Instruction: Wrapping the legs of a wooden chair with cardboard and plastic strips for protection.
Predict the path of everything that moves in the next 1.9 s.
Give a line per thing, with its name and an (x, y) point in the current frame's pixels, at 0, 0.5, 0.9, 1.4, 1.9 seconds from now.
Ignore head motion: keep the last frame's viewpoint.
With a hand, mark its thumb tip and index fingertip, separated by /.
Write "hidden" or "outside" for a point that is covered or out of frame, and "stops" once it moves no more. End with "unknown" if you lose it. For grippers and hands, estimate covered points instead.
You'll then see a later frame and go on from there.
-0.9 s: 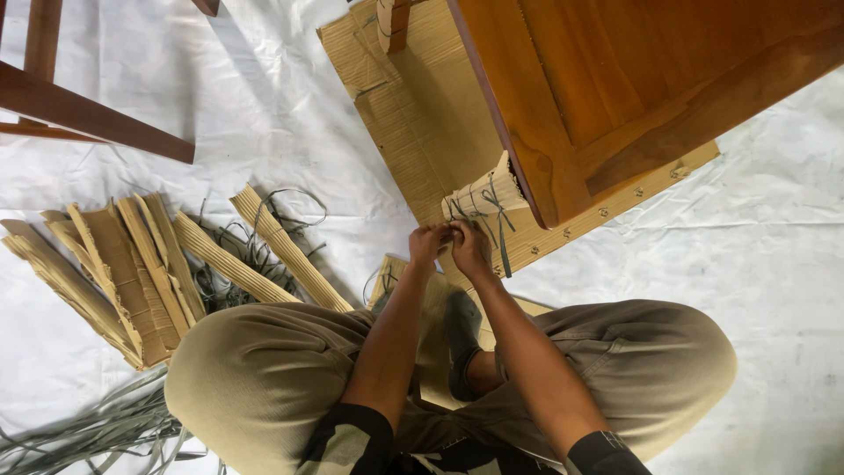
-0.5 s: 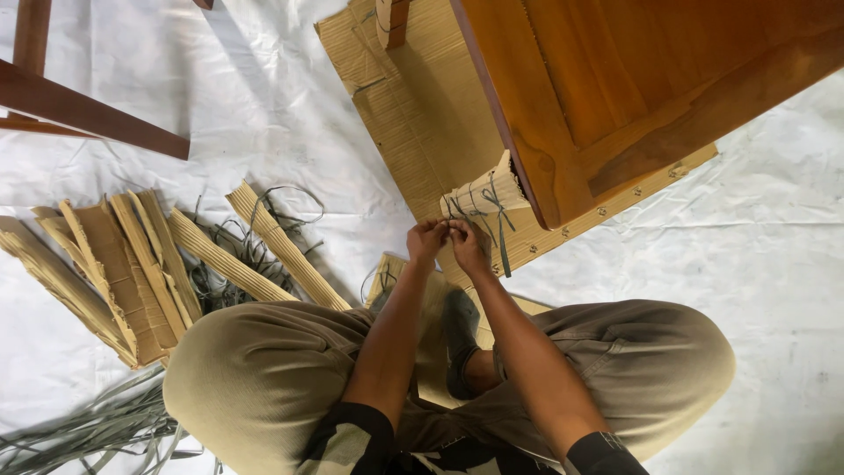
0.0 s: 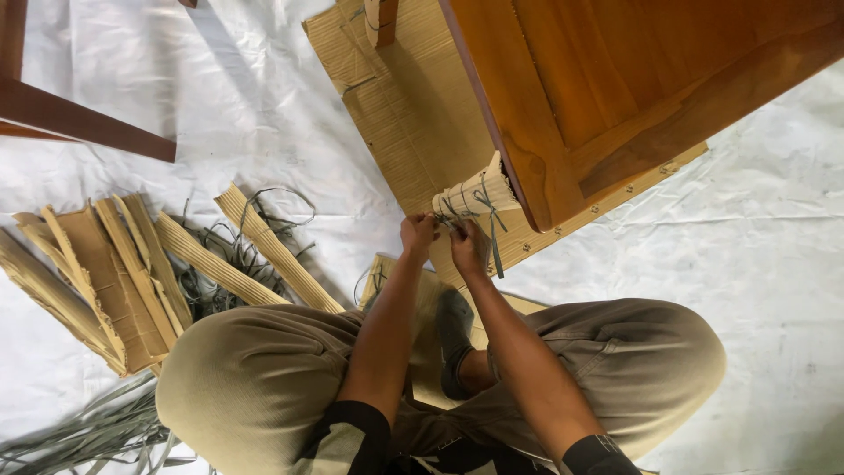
left hand: (431, 216)/(432, 216) (432, 202)/(433, 204) (430, 199)/(431, 202) (436, 202)/(432, 198) (447, 211)/(441, 205)

